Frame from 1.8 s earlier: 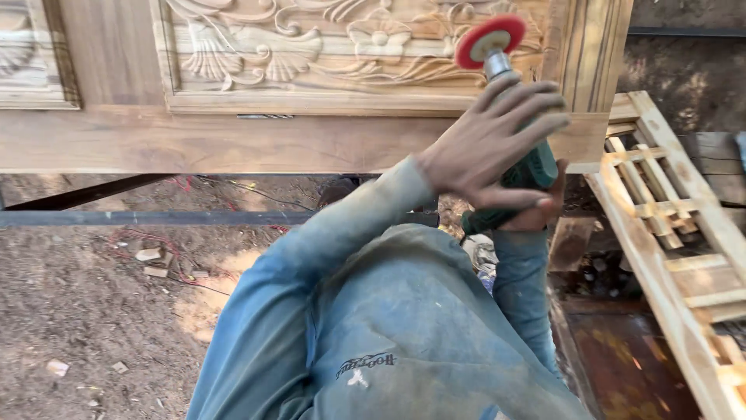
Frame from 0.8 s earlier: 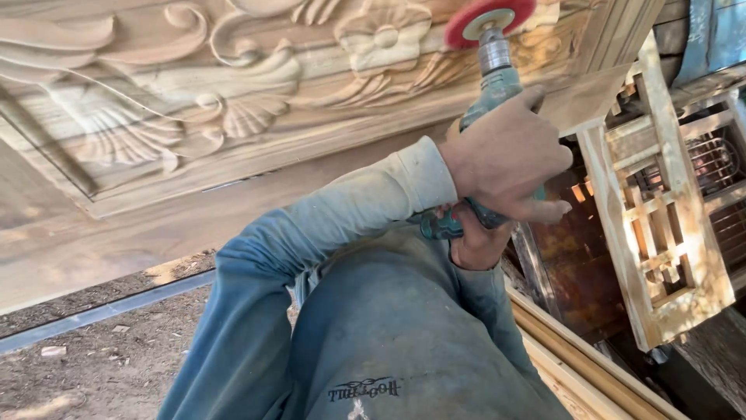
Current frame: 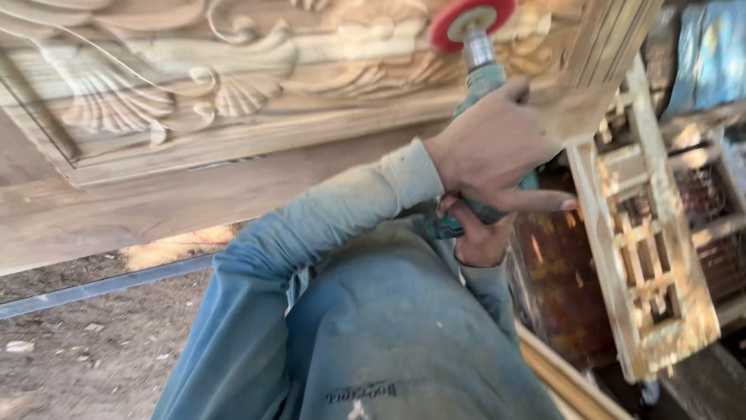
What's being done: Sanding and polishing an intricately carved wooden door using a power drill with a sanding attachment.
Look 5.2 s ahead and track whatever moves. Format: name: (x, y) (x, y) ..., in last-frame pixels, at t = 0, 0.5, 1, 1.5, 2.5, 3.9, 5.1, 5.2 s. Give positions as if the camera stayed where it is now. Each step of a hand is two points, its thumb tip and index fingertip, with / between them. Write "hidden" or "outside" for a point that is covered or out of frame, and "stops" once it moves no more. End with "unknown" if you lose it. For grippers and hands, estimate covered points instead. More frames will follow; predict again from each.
teal power drill with red sanding wheel: (490, 111) (511, 112) (544, 100) (517, 106) (501, 119) (498, 108) (527, 94) (535, 92)
left hand: (568, 202)/(521, 161) (584, 227)/(530, 183) (556, 216)/(549, 177) (533, 201)/(520, 171) (533, 218)/(521, 177) (528, 214)/(520, 183) (549, 198)/(539, 163) (560, 195)/(550, 162)
right hand: (451, 201)/(465, 181) (468, 205)/(486, 187) (486, 187)/(512, 168) (466, 184)/(484, 165) (444, 192)/(447, 184) (433, 195)/(436, 187) (462, 180)/(470, 168) (470, 177)/(479, 169)

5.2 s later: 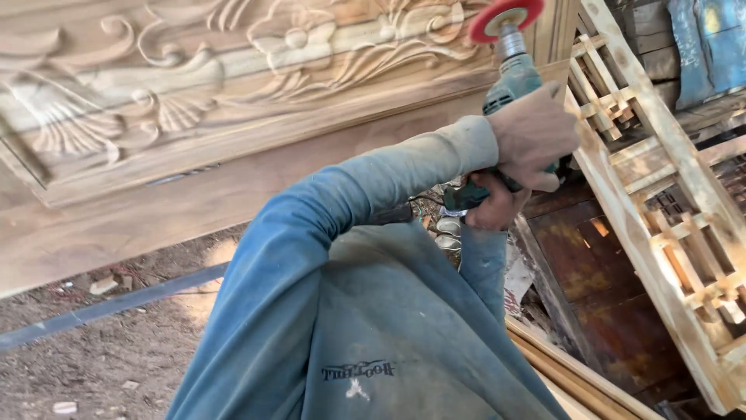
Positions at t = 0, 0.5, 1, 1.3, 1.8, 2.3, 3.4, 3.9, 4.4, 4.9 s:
teal power drill with red sanding wheel: (519, 98) (522, 98) (515, 92) (504, 94) (467, 115) (473, 121) (457, 79) (452, 39) (456, 54) (465, 60)
left hand: (554, 183)/(540, 155) (551, 179)/(533, 157) (552, 164)/(540, 138) (538, 179)/(534, 149) (512, 191)/(497, 167) (518, 186)/(504, 159) (544, 127)/(506, 114) (570, 20)/(523, 27) (582, 34)/(547, 23) (577, 40)/(543, 36)
right hand: (475, 180)/(481, 173) (482, 178)/(507, 163) (476, 167)/(479, 160) (472, 181)/(478, 172) (432, 194)/(432, 187) (447, 187)/(446, 186) (466, 159)/(471, 137) (511, 111)/(507, 98) (529, 111)/(525, 107) (526, 127)/(517, 121)

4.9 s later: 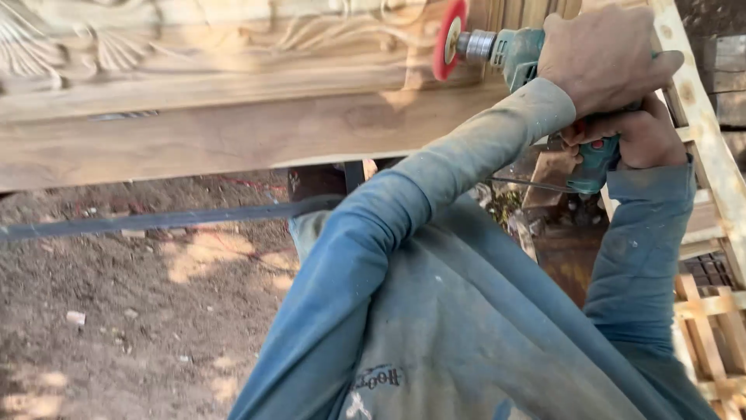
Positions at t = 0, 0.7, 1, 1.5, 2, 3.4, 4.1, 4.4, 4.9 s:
teal power drill with red sanding wheel: (539, 61) (573, 52) (547, 64) (519, 72) (404, 82) (553, 93) (455, 82) (361, 65) (587, 56)
left hand: (674, 54)/(632, 47) (658, 117)/(643, 91) (585, 151)/(568, 123) (550, 152)/(540, 129) (487, 152)/(468, 123) (602, 155)/(597, 134) (537, 128)/(511, 105) (456, 92)/(429, 77) (647, 134)/(635, 105)
right hand: (588, 143)/(580, 134) (557, 147)/(564, 129) (503, 154)/(527, 134) (470, 158)/(478, 149) (404, 176)/(406, 168) (506, 166)/(513, 159) (457, 159)/(458, 145) (403, 144)/(405, 120) (540, 149)/(563, 128)

